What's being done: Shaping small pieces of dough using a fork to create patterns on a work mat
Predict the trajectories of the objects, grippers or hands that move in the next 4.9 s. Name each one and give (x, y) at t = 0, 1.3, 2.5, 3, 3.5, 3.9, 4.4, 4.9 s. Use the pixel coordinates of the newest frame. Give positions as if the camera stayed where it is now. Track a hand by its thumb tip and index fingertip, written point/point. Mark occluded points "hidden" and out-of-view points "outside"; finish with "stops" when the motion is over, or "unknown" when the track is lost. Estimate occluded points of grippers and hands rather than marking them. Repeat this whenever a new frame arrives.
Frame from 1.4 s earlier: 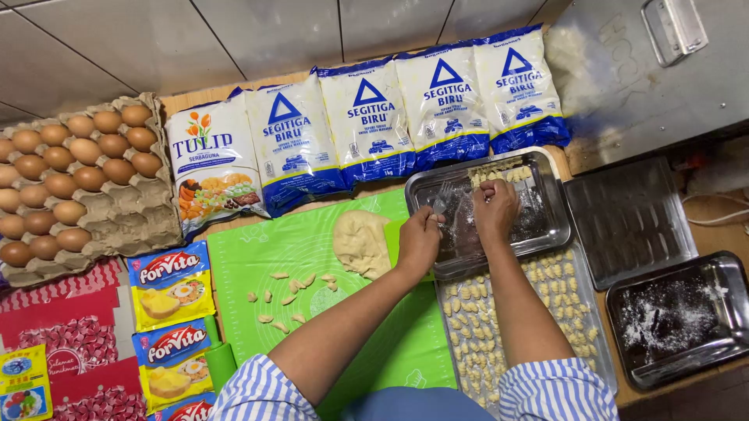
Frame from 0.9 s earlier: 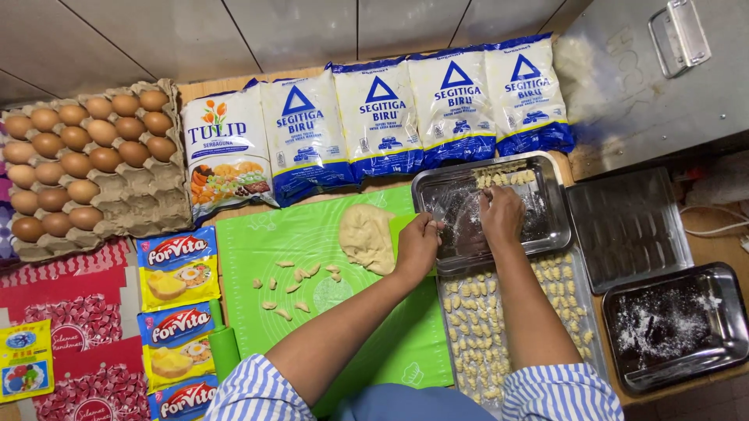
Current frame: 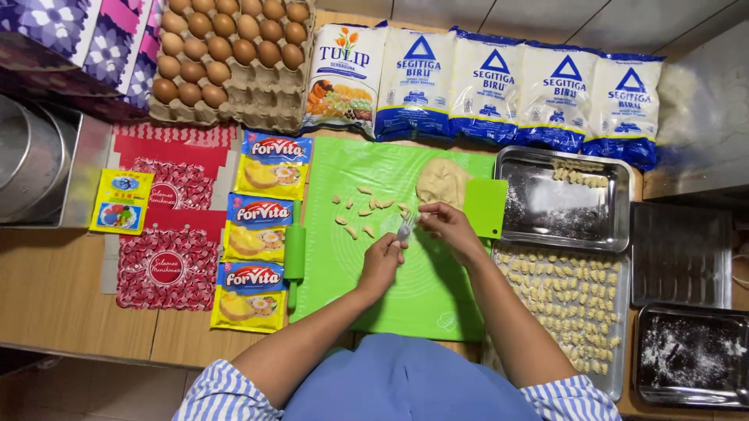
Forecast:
metal fork: (404, 232) (379, 236) (373, 255) (376, 249) stops
small dough piece: (405, 215) (384, 217) (384, 228) (382, 226) (386, 221) (380, 225) stops
left hand: (396, 244)/(407, 248) (371, 248)/(384, 250) (364, 267)/(379, 271) (367, 261)/(381, 264) stops
right hand: (422, 217)/(421, 209) (382, 218)/(381, 208) (392, 227)/(386, 217) (373, 242)/(380, 212) (378, 229)/(382, 208) (369, 238)/(377, 214) (377, 238)/(380, 208) (365, 242)/(373, 214)

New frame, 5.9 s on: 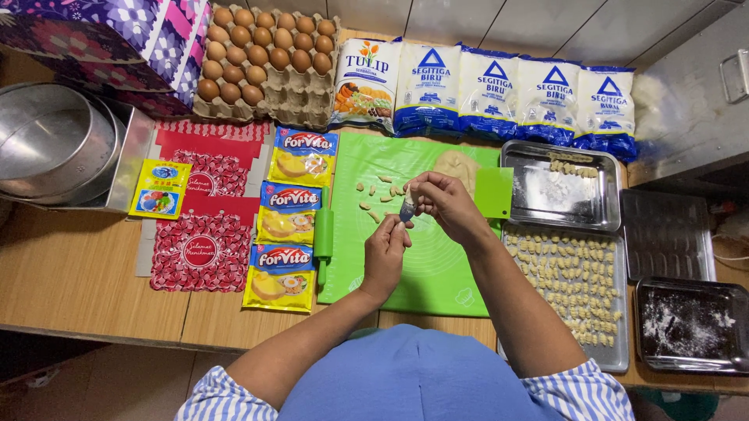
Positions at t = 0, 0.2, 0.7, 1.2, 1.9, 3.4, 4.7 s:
right hand: (411, 187)/(409, 185) (408, 188)/(407, 185) (395, 194)/(399, 184) (401, 186)/(401, 183) (414, 188)/(406, 182) (408, 187)/(398, 184) (419, 189)/(412, 184)

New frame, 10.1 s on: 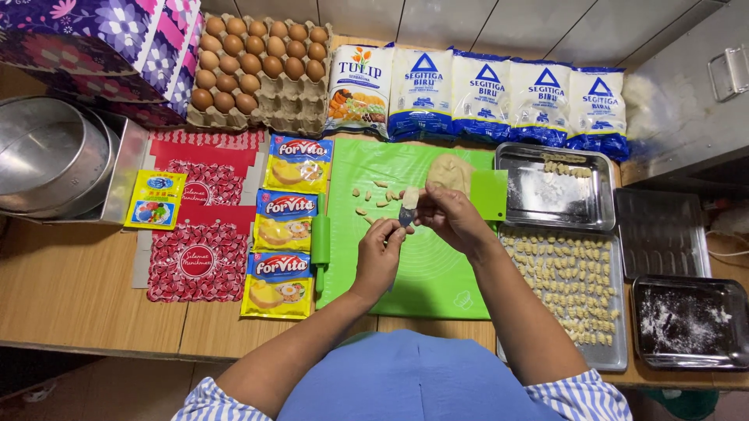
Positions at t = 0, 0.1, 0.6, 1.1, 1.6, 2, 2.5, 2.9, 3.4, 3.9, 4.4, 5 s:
metal fork: (405, 218) (408, 219) (409, 220) (408, 221) (407, 220) (411, 218) (412, 221) (408, 218) (410, 220) (413, 223) (415, 225) (416, 230)
left hand: (402, 228)/(412, 231) (404, 228)/(414, 231) (408, 231)/(409, 236) (407, 231)/(410, 236) (407, 229)/(409, 235) (409, 228)/(412, 233) (411, 232)/(414, 236) (409, 227)/(411, 234) (409, 229)/(410, 235) (412, 234)/(413, 240) (412, 236)/(413, 242) (414, 241)/(419, 245)
right hand: (422, 193)/(414, 198) (418, 194)/(412, 199) (410, 192)/(409, 199) (415, 190)/(406, 201) (403, 201)/(395, 197) (417, 197)/(404, 194) (409, 191)/(405, 203) (428, 188)/(409, 185) (411, 210)/(409, 178) (420, 189)/(412, 175) (424, 188)/(416, 174) (419, 209)/(419, 176)

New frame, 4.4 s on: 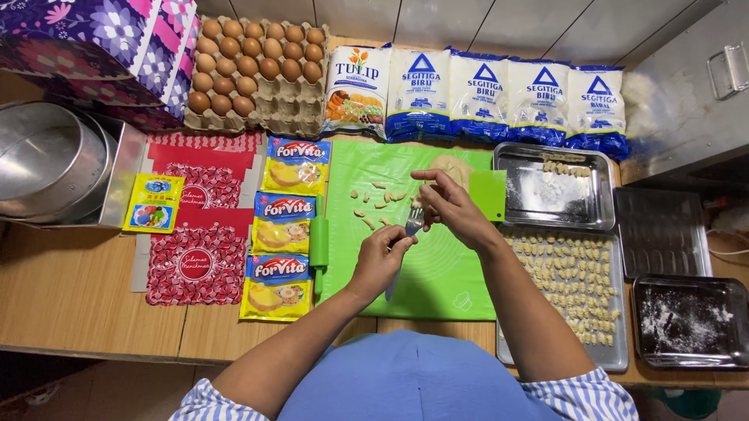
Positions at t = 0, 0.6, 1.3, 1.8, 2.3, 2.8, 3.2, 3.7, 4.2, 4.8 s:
metal fork: (412, 227) (413, 231) (420, 229) (424, 228) (426, 230) (445, 223) (490, 209) (501, 199) (526, 186) (521, 179)
small dough piece: (417, 203) (420, 203) (430, 203) (439, 200) (443, 196) (470, 199) (521, 193) (546, 182) (536, 175) (534, 172)
left hand: (409, 238)/(410, 244) (411, 242)/(416, 246) (417, 241)/(420, 245) (419, 239)/(424, 242) (422, 244)/(421, 247) (440, 235)/(439, 239) (486, 218)/(484, 223) (516, 199)/(511, 203) (528, 182)/(523, 188) (518, 177)/(515, 183)
right hand: (421, 190)/(413, 175) (416, 211)/(416, 177) (425, 214)/(423, 179) (439, 198)/(433, 175) (440, 203)/(440, 174) (475, 205)/(472, 188) (527, 202)/(524, 191) (546, 181)/(555, 179) (532, 181)/(539, 172) (538, 182)/(543, 176)

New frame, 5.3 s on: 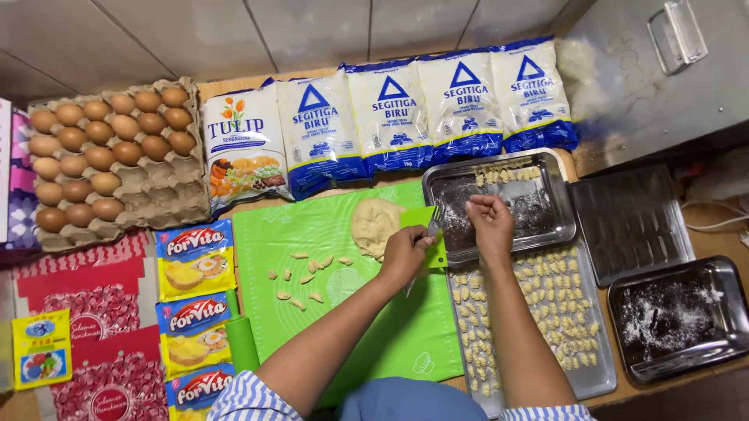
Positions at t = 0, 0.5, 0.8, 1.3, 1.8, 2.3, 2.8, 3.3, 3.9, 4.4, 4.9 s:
metal fork: (431, 232) (375, 279) (333, 292) (313, 290) (313, 308) (308, 327) (308, 340) stops
small dough piece: (345, 260) (345, 260) (347, 259) (343, 258) (303, 298) (298, 311) (305, 317) (308, 321) (301, 325) (303, 322) (309, 323)
left hand: (434, 238)/(432, 245) (375, 293)/(377, 293) (335, 305)/(338, 306) (317, 303)/(320, 305) (312, 323)/(318, 325) (312, 342)/(315, 347) (312, 351)/(318, 351) (316, 351)/(322, 352) (314, 351)/(320, 355) (317, 346)/(319, 354) (313, 354)/(319, 355)
right hand: (467, 205)/(473, 199) (383, 266)/(383, 248) (353, 268)/(348, 255) (341, 259)/(344, 251) (303, 294)/(304, 285) (308, 303)/(302, 284) (312, 315)/(307, 299) (305, 326)/(304, 300) (292, 343)/(292, 307) (311, 335)/(300, 298) (319, 314)/(307, 298)

